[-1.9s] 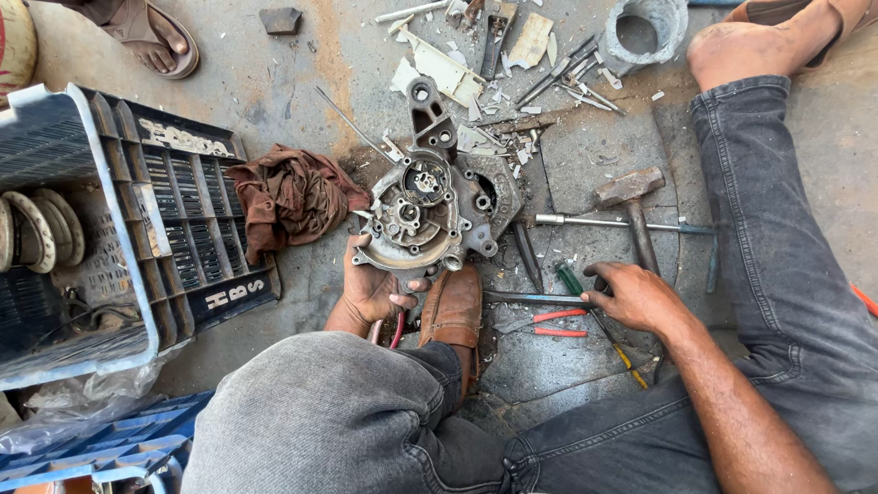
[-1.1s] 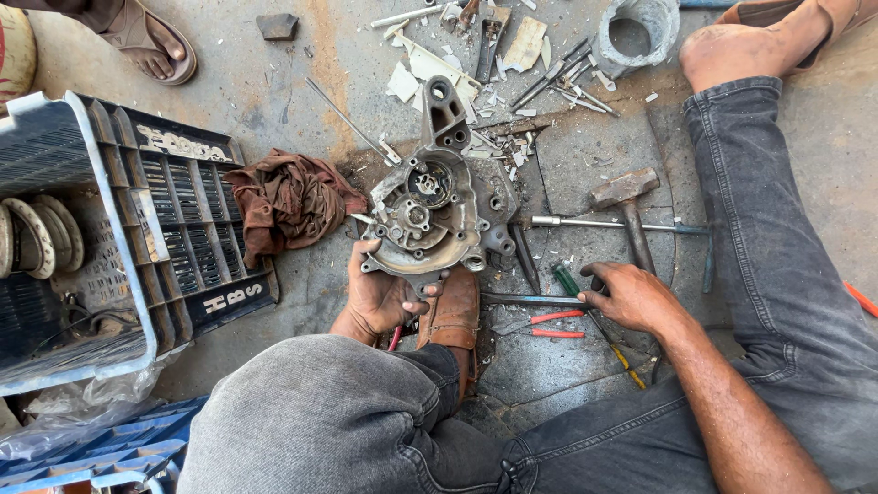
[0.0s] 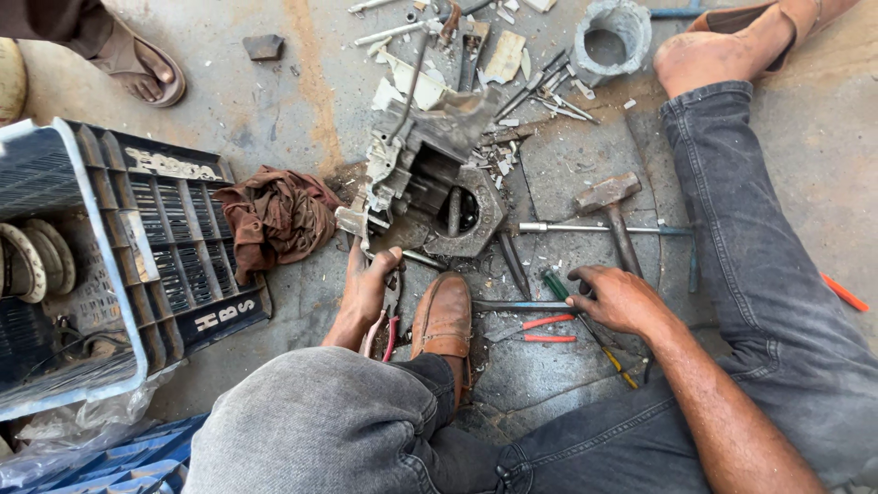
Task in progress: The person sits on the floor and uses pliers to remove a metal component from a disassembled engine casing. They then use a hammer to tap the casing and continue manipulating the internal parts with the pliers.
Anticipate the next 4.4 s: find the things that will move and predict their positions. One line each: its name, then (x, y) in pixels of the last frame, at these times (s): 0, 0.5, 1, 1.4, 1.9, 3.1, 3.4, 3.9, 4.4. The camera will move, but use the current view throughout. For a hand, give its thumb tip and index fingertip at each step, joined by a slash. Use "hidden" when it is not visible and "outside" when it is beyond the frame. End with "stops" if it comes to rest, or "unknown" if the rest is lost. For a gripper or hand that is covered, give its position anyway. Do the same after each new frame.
grey metal engine casing: (416, 162) (402, 163) (409, 185) (418, 217) (427, 207) (423, 194) stops
left hand: (392, 256)/(363, 229) (369, 245)/(337, 209) (413, 258)/(366, 210) (442, 277)/(397, 236) (473, 274)/(390, 227) (457, 252)/(378, 213) (465, 260)/(419, 235) (431, 253)/(402, 234) (430, 254)/(400, 236)

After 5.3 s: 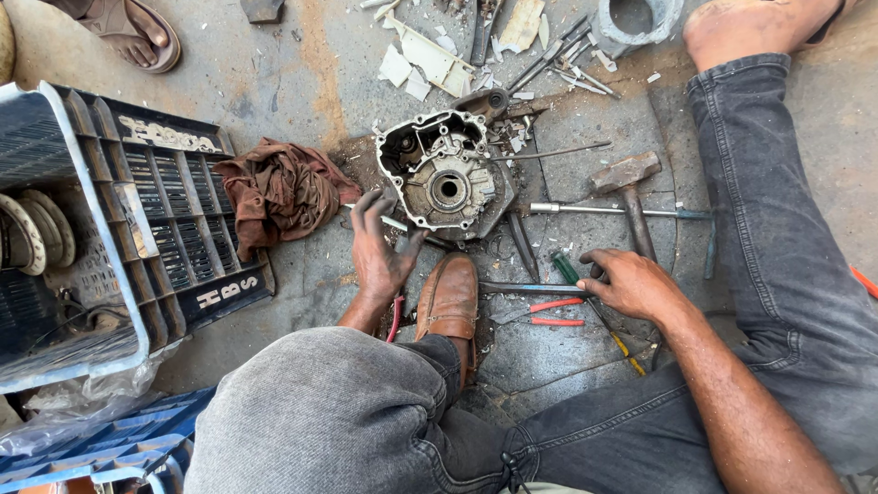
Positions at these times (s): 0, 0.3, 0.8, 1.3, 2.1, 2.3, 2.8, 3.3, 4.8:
left hand: (427, 229)/(387, 197) (422, 232)/(392, 211) (448, 234)/(449, 205) (459, 238)/(449, 191) (460, 243)/(450, 195) (457, 245)/(450, 194) (459, 250)/(450, 193) (454, 252)/(449, 195) (404, 225)/(422, 222)

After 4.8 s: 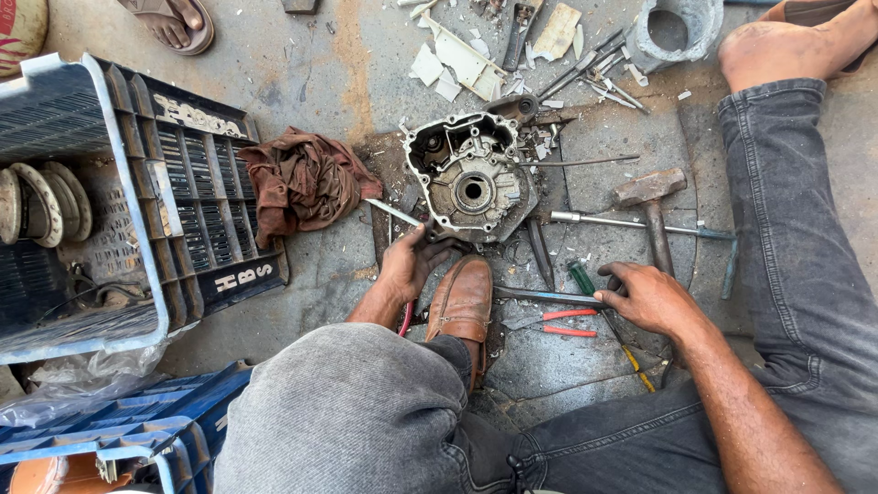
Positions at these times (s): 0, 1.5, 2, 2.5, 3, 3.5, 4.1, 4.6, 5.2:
pliers with pink and red handles: (407, 310) (407, 310) (407, 310) (407, 310) (407, 310) (407, 310) (407, 310) (375, 316) (470, 299)
left hand: (418, 226)/(436, 223) (423, 227)/(434, 236) (424, 230)/(429, 239) (431, 237)/(437, 238) (404, 215)/(397, 209) (430, 206)/(416, 198) (425, 304)/(409, 281) (430, 307)/(420, 281) (494, 261)/(476, 226)
right hand: (597, 296)/(604, 271) (598, 296)/(603, 270) (597, 297)/(603, 271) (597, 296)/(603, 271) (598, 296)/(603, 271) (598, 297)/(604, 271) (603, 303)/(608, 282) (562, 323)/(568, 296) (484, 286)/(484, 291)

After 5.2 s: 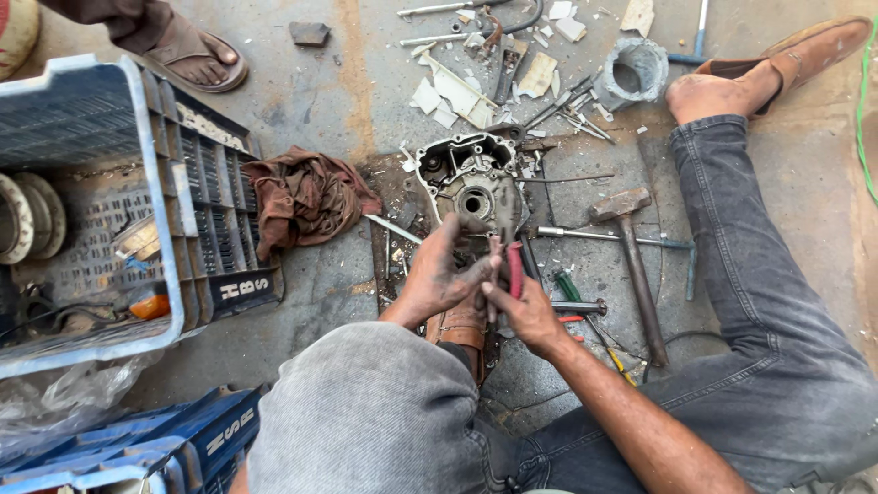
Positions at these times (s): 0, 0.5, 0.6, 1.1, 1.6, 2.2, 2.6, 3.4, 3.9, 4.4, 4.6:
grey metal engine casing: (468, 184) (469, 186) (466, 186) (459, 227) (448, 180) (468, 163) (422, 142) (419, 125) (412, 107) (428, 110) (443, 159)
pliers with pink and red handles: (505, 252) (564, 226) (567, 235) (590, 293) (590, 266) (593, 248) (596, 243) (603, 295) (630, 279) (658, 262) (741, 332)
left hand: (493, 258)/(476, 228) (446, 207)/(422, 199) (445, 213)/(425, 200) (441, 240)/(429, 234) (432, 200)/(406, 189) (472, 200)/(398, 174) (374, 143)/(398, 161) (375, 146)/(344, 151) (415, 165)/(353, 79) (429, 181)/(416, 58) (455, 188)/(480, 152)
right hand: (481, 287)/(478, 295) (534, 263)/(530, 255) (533, 268)/(531, 267) (538, 297)/(538, 293) (531, 270)/(535, 279) (541, 262)/(553, 258) (548, 260)/(564, 245) (539, 270)/(523, 243) unknown

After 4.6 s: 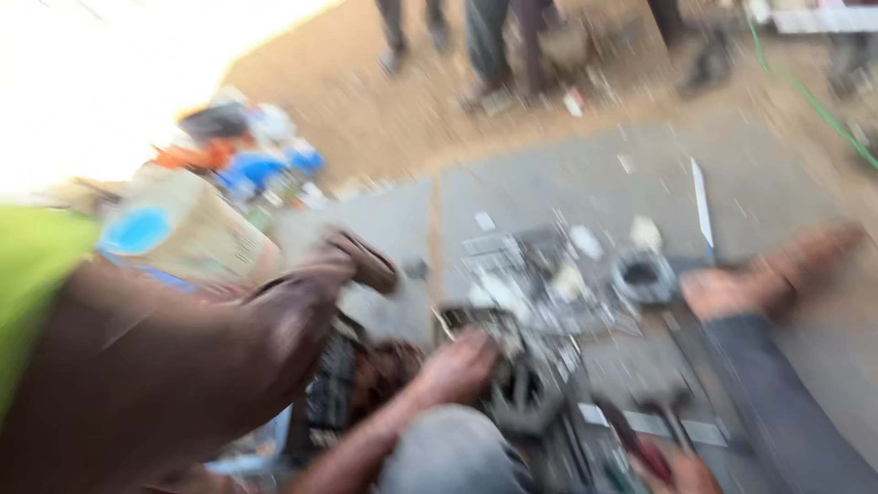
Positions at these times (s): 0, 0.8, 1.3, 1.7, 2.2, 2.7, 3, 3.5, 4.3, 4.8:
grey metal engine casing: (480, 343) (527, 356) (536, 355) (538, 354) (537, 351) (535, 349) (531, 348) (523, 345) (517, 320) (518, 321)
pliers with pink and red handles: (639, 443) (635, 406) (612, 393) (606, 391) (605, 386) (604, 390) (605, 389) (601, 387) (595, 358) (592, 353)
left hand: (490, 364)/(502, 338) (549, 418)/(565, 399) (557, 422)/(575, 402) (558, 422)/(573, 403) (557, 418)/(572, 400) (555, 418)/(572, 399) (552, 416)/(570, 399) (527, 406)/(560, 391) (489, 362)/(514, 355) (483, 357)/(513, 357)
right hand: (619, 440)/(611, 421) (653, 449)/(655, 402) (629, 438)/(639, 386) (616, 432)/(635, 383) (618, 425)/(629, 382) (610, 422)/(625, 402) (610, 426)/(626, 403) (615, 420)/(625, 392) (610, 364)/(616, 346) (614, 359)/(614, 340)

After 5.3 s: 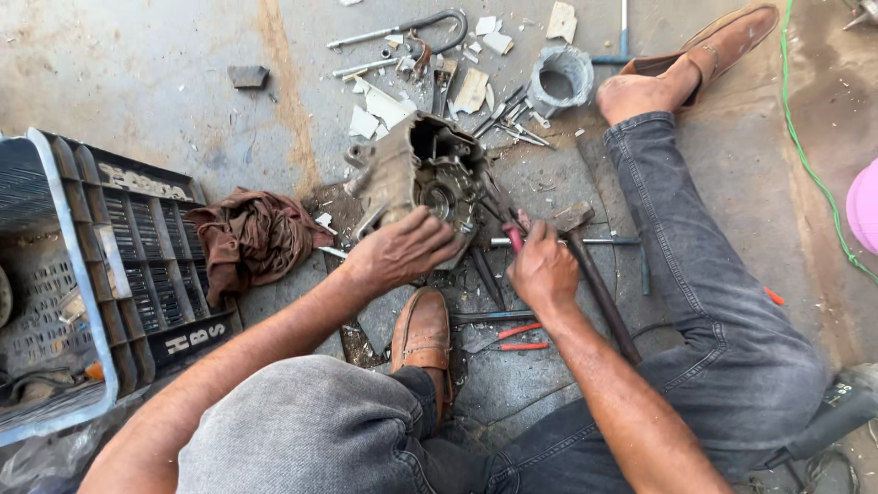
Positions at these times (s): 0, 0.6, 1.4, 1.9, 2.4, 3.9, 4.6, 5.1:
grey metal engine casing: (423, 178) (389, 173) (400, 192) (406, 204) (495, 428) (480, 249) (524, 250) (518, 267)
pliers with pink and red handles: (509, 222) (551, 218) (530, 231) (525, 251) hidden (543, 274) (563, 280) (562, 283)
left hand: (416, 250)/(461, 231) (392, 235)/(400, 202) (361, 182)/(330, 174) (373, 198)/(360, 201) (463, 414)/(442, 402) (469, 278)/(436, 227) (518, 295)/(481, 247) (512, 312)/(477, 276)
right hand: (522, 255)/(539, 232) (542, 236)/(559, 218) (522, 255)/(536, 240) (524, 279)/(535, 262) unknown

